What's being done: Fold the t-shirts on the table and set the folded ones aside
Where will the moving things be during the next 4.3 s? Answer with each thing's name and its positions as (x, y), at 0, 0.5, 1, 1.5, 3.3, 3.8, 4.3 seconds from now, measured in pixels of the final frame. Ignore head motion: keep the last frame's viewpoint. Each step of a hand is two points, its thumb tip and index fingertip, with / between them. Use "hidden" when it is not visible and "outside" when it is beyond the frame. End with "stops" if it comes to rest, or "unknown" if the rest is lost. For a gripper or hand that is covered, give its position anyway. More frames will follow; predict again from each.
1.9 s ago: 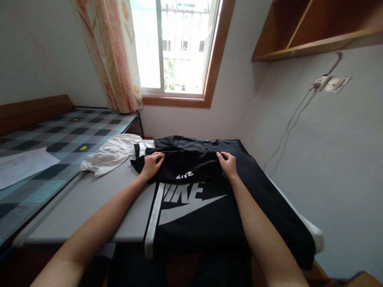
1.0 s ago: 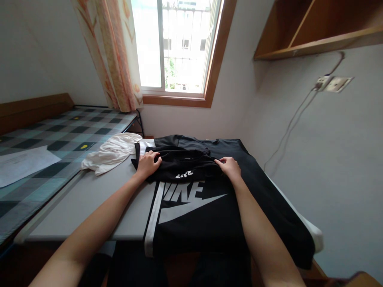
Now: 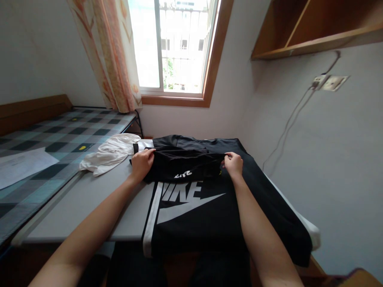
black t-shirt with LIFE print: (184, 166) (183, 166) (184, 157) (184, 160) (194, 128) (220, 193) (216, 189)
left hand: (152, 154)/(154, 151) (158, 156)/(156, 144) (155, 154)/(142, 137) (155, 155)/(148, 140) (161, 98)/(157, 60) (183, 111)/(178, 92) unknown
right hand: (225, 156)/(222, 154) (223, 154)/(222, 152) (228, 149)/(227, 146) (224, 151)/(223, 149) (239, 122)/(236, 116) (268, 116)/(265, 113) (231, 148)/(232, 145)

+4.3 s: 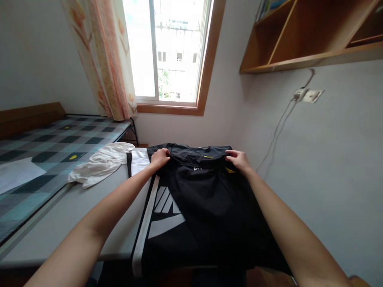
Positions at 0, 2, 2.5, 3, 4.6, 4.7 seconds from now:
black t-shirt with LIFE print: (209, 198) hidden (205, 195) stops

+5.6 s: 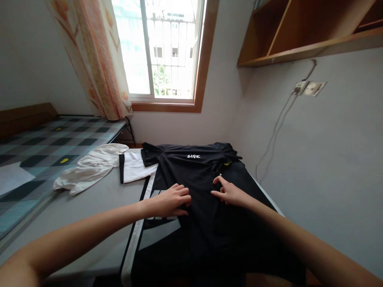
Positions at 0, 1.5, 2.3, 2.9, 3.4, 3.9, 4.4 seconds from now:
black t-shirt with LIFE print: (201, 195) (207, 204) (207, 205) (206, 208) (204, 200) (204, 199) (203, 197)
left hand: (188, 216)/(188, 207) (145, 257)/(151, 243) (140, 249)/(146, 255) (155, 228)/(160, 226) (171, 226)/(178, 202) (152, 171)/(159, 169) (149, 162)/(150, 162)
right hand: (211, 193)/(213, 186) (263, 225)/(265, 219) (276, 226)/(268, 211) (258, 201)/(258, 201) (195, 171)/(197, 164) (195, 171)/(197, 166) (197, 173)/(198, 168)

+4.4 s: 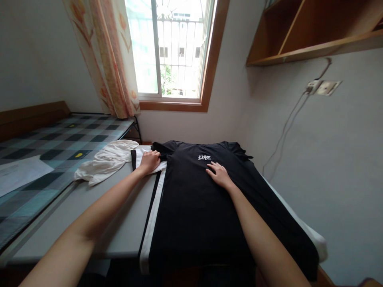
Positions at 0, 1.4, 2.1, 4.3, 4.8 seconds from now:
white t-shirt: (107, 160) (107, 160) (107, 160) (200, 170) (200, 171)
right hand: (206, 170)/(206, 165) (208, 170)/(212, 164) (209, 171)/(212, 164) (216, 157)/(217, 154) (220, 160)/(222, 159)

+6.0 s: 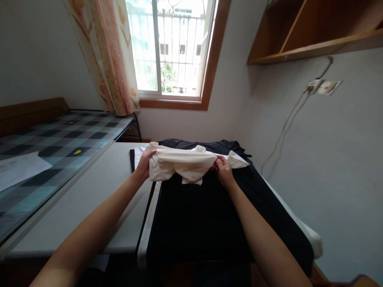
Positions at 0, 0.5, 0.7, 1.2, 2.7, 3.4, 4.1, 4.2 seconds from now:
left hand: (159, 151)/(157, 146) (167, 159)/(168, 156) (181, 188)/(186, 176) (165, 162)/(168, 156) (172, 162)/(172, 162) (177, 169)/(175, 170) (165, 156)/(164, 158) (169, 161)/(168, 158)
right hand: (214, 158)/(213, 158) (204, 170)/(204, 161) (207, 164)/(206, 162) (213, 161)/(214, 160) (221, 156)/(223, 156) (199, 180)/(203, 173) (224, 156)/(226, 160) (220, 157)/(223, 159)

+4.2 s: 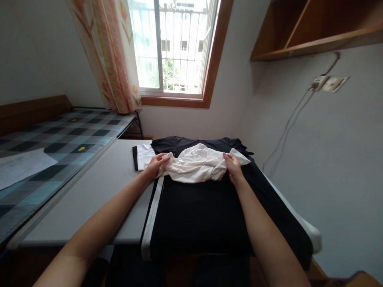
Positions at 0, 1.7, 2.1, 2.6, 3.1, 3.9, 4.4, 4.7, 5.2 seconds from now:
white t-shirt: (196, 163) (199, 160) (207, 167) (204, 158) (207, 147) (199, 133) (211, 152) (223, 205) (209, 200)
left hand: (171, 158)/(170, 155) (163, 149)/(161, 154) (171, 178)/(171, 173) (167, 153)/(166, 153) (172, 141)/(172, 138) (163, 112)/(158, 114) (159, 113)/(161, 112) (171, 128)/(170, 131) (173, 157)/(177, 153)
right hand: (221, 154)/(224, 156) (280, 147)/(272, 145) (257, 168)/(258, 167) (241, 143)/(236, 146) (238, 141)/(245, 133) (239, 122)/(241, 123) (280, 117)/(273, 112) (264, 130)/(262, 132) (239, 156)/(235, 155)

